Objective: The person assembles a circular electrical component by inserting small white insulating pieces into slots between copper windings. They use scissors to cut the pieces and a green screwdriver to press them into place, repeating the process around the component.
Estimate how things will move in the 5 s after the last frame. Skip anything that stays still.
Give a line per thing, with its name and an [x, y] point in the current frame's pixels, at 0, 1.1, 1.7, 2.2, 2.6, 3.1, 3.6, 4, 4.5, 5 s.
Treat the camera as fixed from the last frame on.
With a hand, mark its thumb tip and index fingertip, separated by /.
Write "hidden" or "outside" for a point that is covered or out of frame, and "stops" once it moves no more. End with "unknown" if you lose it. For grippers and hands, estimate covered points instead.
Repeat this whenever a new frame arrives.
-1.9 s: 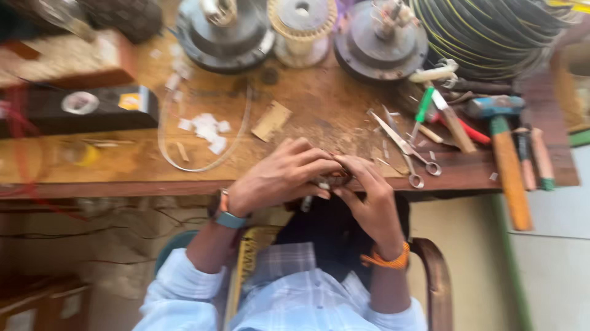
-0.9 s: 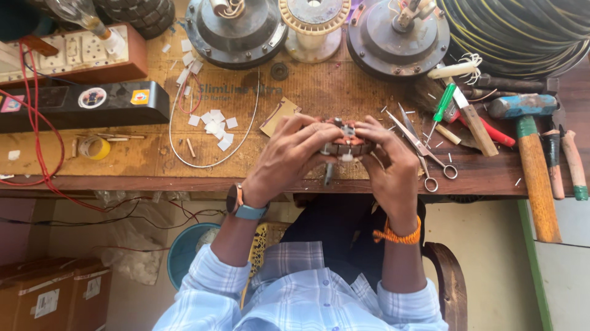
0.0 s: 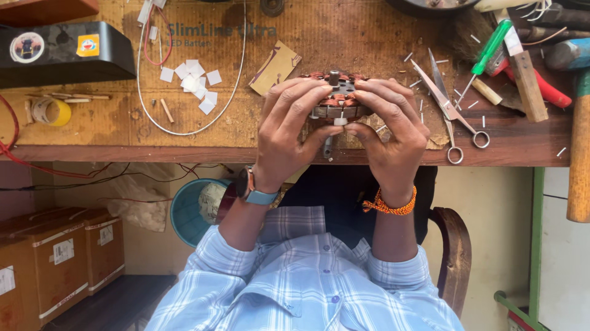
copper-wound stator with shaft: [338, 99] [343, 102] [342, 100] [347, 96] [353, 106] [340, 97] [346, 103] [344, 101] [346, 109] [354, 108]
green screwdriver: [482, 61] [482, 61] [482, 61] [482, 61] [482, 61] [482, 61] [482, 61] [482, 61] [482, 61] [530, 103]
left hand: [344, 127]/[327, 86] [343, 124]/[335, 87] [340, 121]/[331, 83] [341, 108]/[339, 77] [351, 127]/[346, 88] [343, 112]/[331, 86] [345, 124]/[339, 92] [341, 120]/[340, 93] [332, 134]/[342, 99] [346, 132]/[358, 91]
right hand: [339, 125]/[359, 90] [345, 119]/[361, 94] [344, 118]/[359, 94] [356, 108]/[368, 87] [350, 128]/[371, 99] [350, 111]/[361, 93] [349, 123]/[365, 94] [356, 117]/[364, 91] [492, 87]/[498, 77] [503, 97]/[528, 63]

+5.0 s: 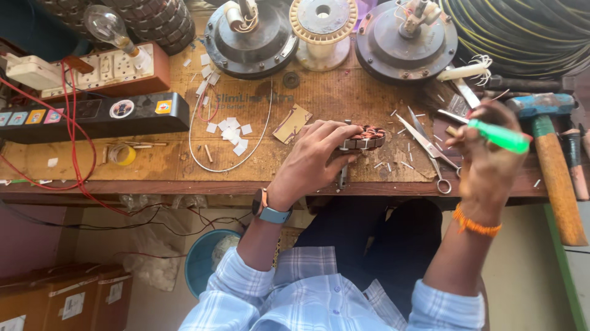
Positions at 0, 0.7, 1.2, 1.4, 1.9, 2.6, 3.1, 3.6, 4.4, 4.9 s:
copper-wound stator with shaft: [356, 140] [363, 141] [360, 141] [360, 141] [364, 138] [362, 136] [367, 135] stops
green screwdriver: [489, 131] [444, 167] [417, 175] [411, 176] [406, 182] [415, 169] [428, 176] [448, 163] [428, 150] [422, 151]
left hand: [351, 159]/[358, 127] [362, 163]/[371, 131] [363, 162]/[368, 130] [364, 163]/[370, 125] [373, 157]/[375, 133] [371, 155]/[373, 128] [372, 159]/[381, 125] [363, 157]/[373, 111] [364, 156]/[383, 129] [364, 156]/[384, 126]
right hand: [467, 128]/[482, 106] [438, 172]/[434, 152] [392, 165]/[408, 156] [383, 166]/[399, 157] [387, 172]/[396, 165] [395, 162]/[400, 155] [410, 168]/[414, 164] [435, 158]/[437, 155] [402, 145]/[411, 137] [392, 145]/[404, 131]

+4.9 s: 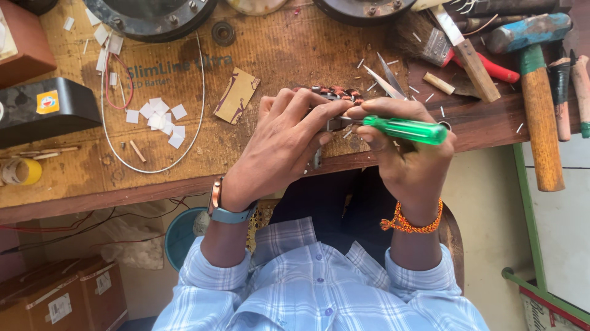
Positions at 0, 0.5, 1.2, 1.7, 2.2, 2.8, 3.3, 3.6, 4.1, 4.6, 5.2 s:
copper-wound stator with shaft: [326, 108] [321, 111] [312, 114] [338, 113] [338, 114] [344, 114] [343, 115] [342, 114] [344, 113] [343, 113] [327, 115]
green screwdriver: [395, 128] [391, 109] [446, 133] [440, 153] [406, 165] [416, 176] [406, 172] [404, 161] [405, 167] [399, 166] [403, 83]
left hand: [326, 136]/[346, 96] [319, 139]/[331, 103] [314, 134]/[323, 98] [326, 131]/[346, 103] [340, 135]/[359, 102] [353, 128]/[368, 100] [350, 125]/[371, 98] [349, 126]/[370, 99] [351, 124]/[372, 98] [350, 126]/[372, 98] [327, 147]/[338, 100]
right hand: [358, 126]/[371, 101] [374, 111]/[375, 92] [437, 134]/[428, 125] [422, 154]/[424, 138] [379, 158]/[389, 143] [394, 171]/[406, 156] [379, 166]/[391, 151] [370, 153]/[380, 145] [372, 158]/[383, 146] [373, 158]/[385, 144] [420, 66]/[421, 49]

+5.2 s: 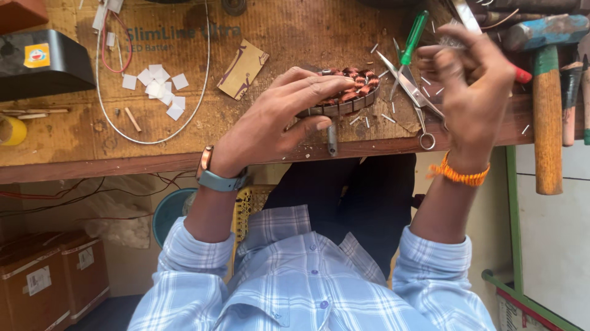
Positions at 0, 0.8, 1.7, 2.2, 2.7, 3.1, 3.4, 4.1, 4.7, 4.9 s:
metal scissors: [415, 95] [415, 95] [415, 95] [415, 95] [427, 134] [496, 120] [398, 193] [350, 203] [351, 201] [367, 192]
small white insulating piece: hidden hidden [173, 107] [130, 116] [164, 128] [204, 132] [319, 160] [340, 171] [335, 169] [343, 161]
left hand: [332, 127]/[349, 77] [330, 118]/[340, 83] [181, 112]/[166, 105] [131, 125]/[116, 103] [165, 122]/[161, 121] [194, 128]/[189, 117] [308, 157]/[312, 146] [336, 163]/[336, 163] [331, 160]/[332, 160] [335, 158]/[336, 157]
right hand: [435, 51]/[438, 33] [337, 119]/[340, 70] [437, 144]/[444, 131] [419, 147]/[448, 125] [422, 177]/[442, 146] [455, 162]/[466, 133] [370, 255]/[358, 212] [348, 262]/[331, 225] [349, 257]/[338, 228] [354, 257]/[342, 219]

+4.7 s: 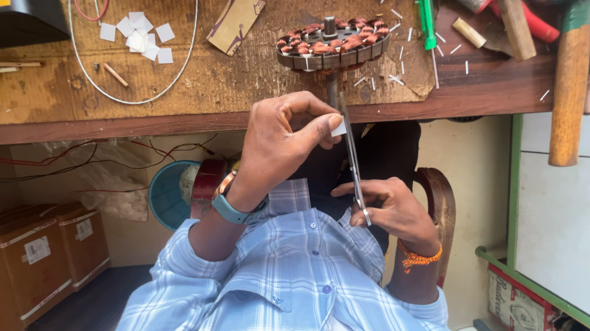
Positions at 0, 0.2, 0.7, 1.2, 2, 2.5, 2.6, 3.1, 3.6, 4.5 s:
metal scissors: [354, 165] [371, 156] [358, 169] [352, 170] [355, 169] [416, 131] [446, 92] [417, 51] stops
small white insulating piece: [338, 127] [348, 117] [349, 114] [345, 127] [345, 127] [331, 103] [322, 105] [325, 126] [331, 131] [325, 125]
left hand: [334, 117]/[335, 118] [339, 114]/[340, 113] [339, 112]/[344, 102] [341, 120]/[341, 115] [342, 117]/[344, 116] [323, 105]/[331, 86] [313, 110]/[316, 88] [318, 125]/[318, 120] [327, 130]/[326, 127] [323, 127]/[314, 126]
right hand: [349, 224]/[339, 196] [355, 224]/[343, 186] [344, 234]/[333, 185] [340, 234]/[328, 189] [340, 235]/[329, 189] [395, 178]/[396, 142] [413, 150]/[441, 109] [425, 83]/[436, 56] [335, 133]/[338, 122] [328, 127]/[335, 115]

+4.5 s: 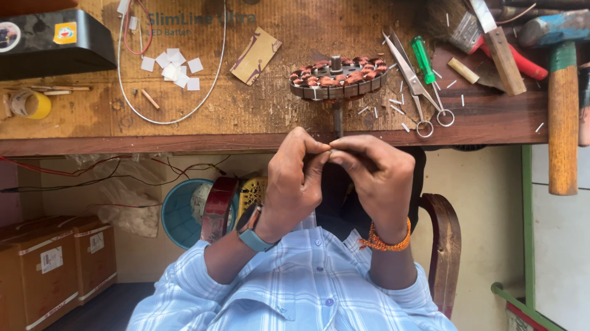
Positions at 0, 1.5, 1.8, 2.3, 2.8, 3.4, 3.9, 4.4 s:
small white insulating piece: [330, 150] [353, 157] [350, 156] [343, 161] [325, 159] [340, 179] [342, 163] [415, 151]
left hand: [328, 151]/[320, 150] [348, 159]/[344, 155] [345, 157]/[344, 156] [341, 159]/[330, 160] [320, 159]/[313, 150] [333, 184]/[339, 164] [343, 169]/[336, 163] [351, 100]/[361, 52]
right hand: [333, 151]/[339, 141] [346, 156]/[363, 155] [341, 160]/[359, 153] [347, 159]/[353, 151] [320, 161]/[337, 151] [350, 175]/[351, 171] [350, 161]/[346, 164] [415, 144]/[425, 149]

